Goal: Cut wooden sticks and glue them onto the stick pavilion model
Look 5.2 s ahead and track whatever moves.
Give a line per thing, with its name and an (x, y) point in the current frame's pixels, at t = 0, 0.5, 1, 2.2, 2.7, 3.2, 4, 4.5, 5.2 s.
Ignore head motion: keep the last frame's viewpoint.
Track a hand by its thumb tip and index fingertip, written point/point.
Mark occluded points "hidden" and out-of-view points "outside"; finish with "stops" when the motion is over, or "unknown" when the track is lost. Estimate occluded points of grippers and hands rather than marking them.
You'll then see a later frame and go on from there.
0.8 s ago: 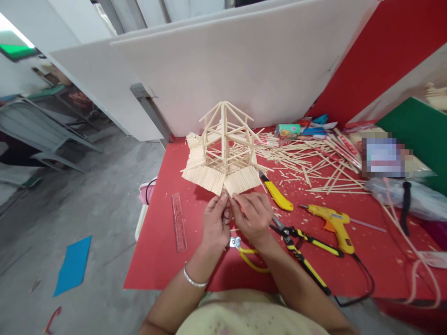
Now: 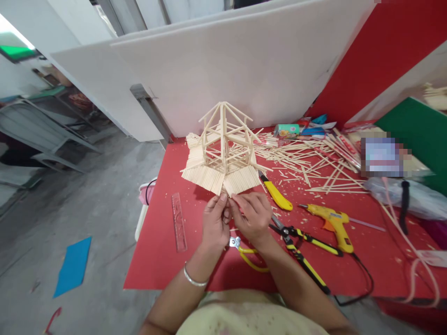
yellow hot glue gun: (332, 219) (332, 219) (332, 219) (332, 219) hidden hidden (221, 171) (232, 171) (248, 177)
short wooden stick: (228, 191) (227, 191) (227, 191) (228, 208) (225, 198) (229, 198) (228, 196) (226, 194) (226, 190)
left hand: (228, 195)/(224, 202) (228, 196)/(225, 202) (228, 196)/(225, 202) (232, 213)/(231, 217) (228, 206)/(228, 208) (231, 205)/(232, 210) (230, 202)/(231, 207) (228, 199)/(229, 204) (227, 195)/(227, 203)

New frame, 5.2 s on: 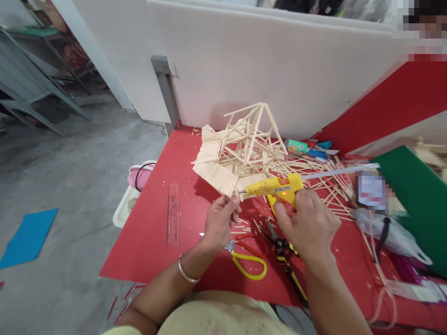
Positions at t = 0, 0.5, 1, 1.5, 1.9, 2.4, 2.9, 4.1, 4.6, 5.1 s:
yellow hot glue gun: (281, 188) (285, 196) (332, 222) (335, 243) stops
left hand: (238, 198)/(234, 205) (240, 199)/(235, 206) (236, 198)/(234, 204) (234, 199)/(234, 204) (236, 200)/(233, 205) (238, 200)/(235, 205) (236, 199)/(234, 206) (232, 200)/(233, 197) stops
right hand: (282, 199)/(291, 196) (284, 206)/(293, 207) (318, 234)/(330, 238) (286, 225)/(285, 219) (245, 209)/(246, 203) (245, 207)/(244, 203) (243, 205)/(247, 196) (241, 203)/(250, 188) (241, 203)/(244, 199) (241, 204)/(242, 201)

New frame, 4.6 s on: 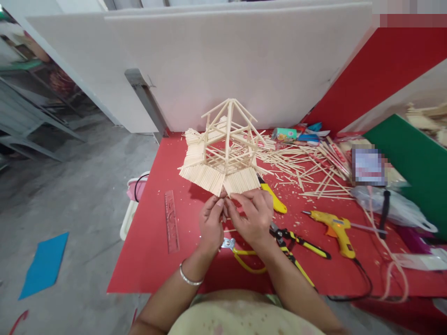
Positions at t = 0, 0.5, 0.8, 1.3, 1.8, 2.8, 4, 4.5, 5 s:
right hand: (231, 201)/(232, 196) (232, 202)/(231, 199) (232, 202)/(231, 199) (230, 203)/(234, 192) (229, 210)/(233, 190) (226, 213)/(228, 187) (224, 211)/(228, 188) (229, 208)/(228, 188) (230, 201)/(228, 187)

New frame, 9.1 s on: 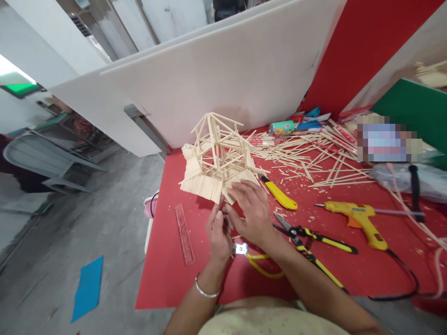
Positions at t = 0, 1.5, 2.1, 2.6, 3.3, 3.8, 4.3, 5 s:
right hand: (231, 206)/(227, 190) (231, 206)/(226, 194) (230, 206)/(225, 194) (231, 206)/(225, 194) (231, 206)/(225, 194) (231, 207)/(225, 194) (230, 206)/(225, 194) (232, 207)/(234, 203)

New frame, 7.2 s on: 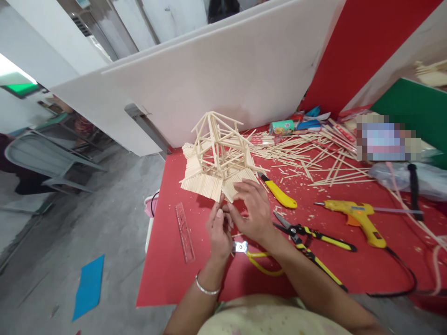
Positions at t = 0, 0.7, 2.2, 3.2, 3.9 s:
left hand: (220, 209)/(221, 196) (221, 209)/(221, 196) (221, 209)/(222, 197) (221, 209)/(222, 195) (214, 208)/(221, 219)
right hand: (232, 205)/(233, 199) (232, 206)/(235, 203) (232, 205)/(231, 195) (232, 205)/(227, 195) (255, 202)/(253, 196)

